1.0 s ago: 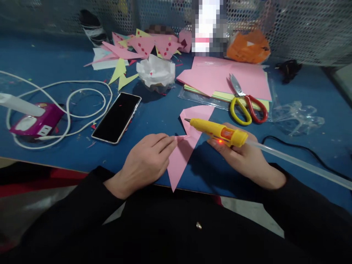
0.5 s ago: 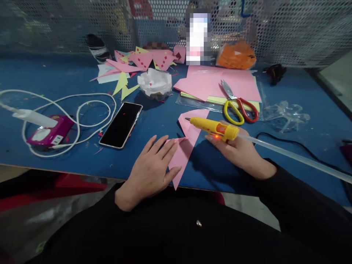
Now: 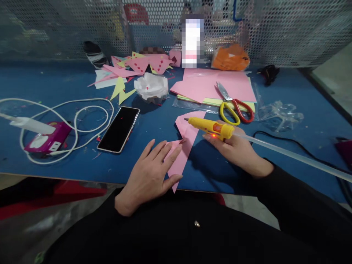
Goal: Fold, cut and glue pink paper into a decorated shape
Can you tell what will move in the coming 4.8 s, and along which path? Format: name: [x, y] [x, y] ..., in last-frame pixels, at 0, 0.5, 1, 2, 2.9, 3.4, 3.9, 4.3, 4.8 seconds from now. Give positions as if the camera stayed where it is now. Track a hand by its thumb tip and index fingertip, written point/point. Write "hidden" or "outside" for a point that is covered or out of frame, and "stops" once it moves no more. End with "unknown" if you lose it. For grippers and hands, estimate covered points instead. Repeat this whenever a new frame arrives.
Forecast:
yellow hot glue gun: [218, 129] [284, 95] [289, 106] [297, 112] stops
folded pink paper shape: [184, 145] [184, 144] [184, 143] [184, 144] [182, 161] [180, 162] [181, 161] [182, 161] [182, 157]
left hand: [182, 175]/[179, 147] [182, 176]/[176, 149] [181, 174]/[175, 148] [183, 178]/[176, 150] [184, 184]/[176, 154] [182, 179]/[176, 153] [185, 182]/[180, 155] [186, 183]/[181, 155] [172, 155]/[177, 147]
right hand: [204, 134]/[205, 135] [265, 106]/[265, 109] [292, 116]/[292, 113] [200, 125]/[193, 115] [190, 174]/[194, 152] [176, 185]/[185, 153] [176, 191]/[184, 154] [179, 178]/[186, 149] [200, 159]/[197, 149]

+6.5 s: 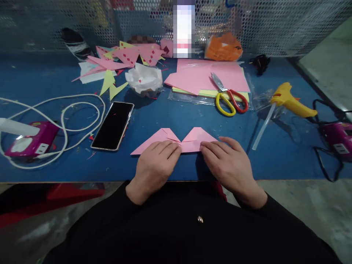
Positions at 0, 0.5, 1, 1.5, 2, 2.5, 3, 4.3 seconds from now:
left hand: [177, 153]/[182, 147] [179, 151]/[179, 151] [179, 149]/[179, 151] [179, 147]/[176, 151] [179, 147]/[175, 153] [180, 146]/[175, 153] [188, 160]/[191, 151] [210, 181]/[199, 149]
right hand: [206, 152]/[200, 149] [186, 150]/[184, 150] [188, 150]/[187, 151] [188, 148]/[191, 151] [190, 147]/[192, 151] [193, 149]/[196, 152] [193, 147]/[196, 151] [209, 147]/[213, 150]

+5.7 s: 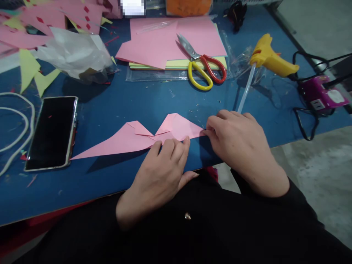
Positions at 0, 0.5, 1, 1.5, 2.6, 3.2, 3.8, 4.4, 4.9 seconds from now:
folded pink paper shape: [156, 137] [155, 138] [155, 137] [155, 137] [154, 140] [154, 140] [153, 142] [152, 142] [150, 144]
left hand: [194, 171]/[188, 138] [191, 168]/[186, 142] [186, 173]/[178, 145] [183, 173]/[176, 145] [138, 144]/[136, 151] [132, 146]/[129, 152] [123, 148]/[119, 155] [103, 154]/[103, 158] [97, 156]/[95, 161]
right hand: [211, 127]/[210, 133] [192, 154]/[190, 134] [184, 168]/[189, 136] [171, 179]/[175, 142] [159, 188]/[152, 153] [149, 192]/[142, 154] [144, 194]/[137, 157] [132, 200]/[122, 161] [129, 201]/[119, 162]

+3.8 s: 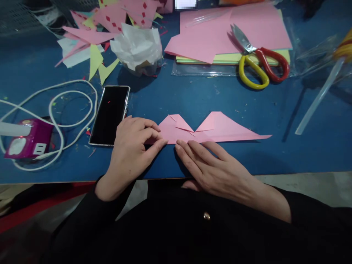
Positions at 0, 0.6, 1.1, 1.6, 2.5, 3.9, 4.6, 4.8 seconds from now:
left hand: [165, 136]/[160, 143] [148, 139]/[146, 143] [142, 140]/[139, 144] [135, 138]/[135, 144] [170, 173]/[167, 149] [150, 173]/[145, 144] [176, 148]/[182, 143] [182, 145]/[186, 144]
right hand: [181, 184]/[178, 147] [168, 187]/[164, 148] [166, 187]/[161, 149] [148, 188]/[141, 148] [171, 183]/[169, 149] [241, 162]/[248, 137] [214, 140]/[204, 139] [216, 140]/[207, 142]

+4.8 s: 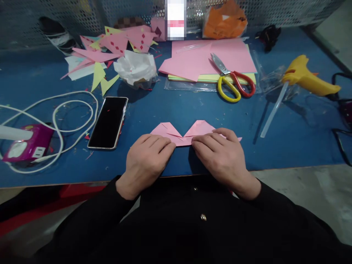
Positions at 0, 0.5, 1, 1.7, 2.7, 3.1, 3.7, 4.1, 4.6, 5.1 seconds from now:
left hand: [171, 148]/[175, 147] [178, 147]/[177, 149] [178, 144]/[176, 148] [179, 142]/[175, 148] [182, 146]/[187, 143] [189, 160]/[187, 144] [195, 170]/[191, 145] [202, 175]/[195, 145] [206, 175]/[199, 145] [211, 175]/[209, 142]
right hand: [199, 143]/[193, 145] [191, 144]/[190, 146] [193, 142]/[192, 147] [193, 142]/[194, 145] [193, 140]/[194, 145] [198, 141]/[198, 145] [205, 140]/[205, 145] [209, 138]/[208, 143] [218, 139]/[219, 142] [222, 138]/[224, 142]

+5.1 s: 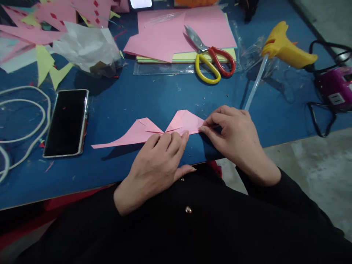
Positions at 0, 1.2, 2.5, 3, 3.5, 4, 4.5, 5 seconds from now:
folded pink paper shape: [164, 131] [164, 130] [165, 132] [165, 135] [165, 135] [165, 136] [159, 135] [155, 134]
left hand: [193, 167]/[188, 133] [193, 164]/[190, 132] [184, 160]/[179, 138] [153, 136]/[154, 141] [146, 137]/[145, 143] [128, 141]/[128, 148] [111, 146]/[114, 152] [106, 149]/[106, 151]
right hand: [202, 126]/[205, 131] [215, 122]/[214, 123] [184, 166]/[182, 138] [170, 174]/[168, 139] [165, 181]/[159, 139] [166, 179]/[150, 140] [162, 183]/[140, 143] [161, 184]/[138, 143]

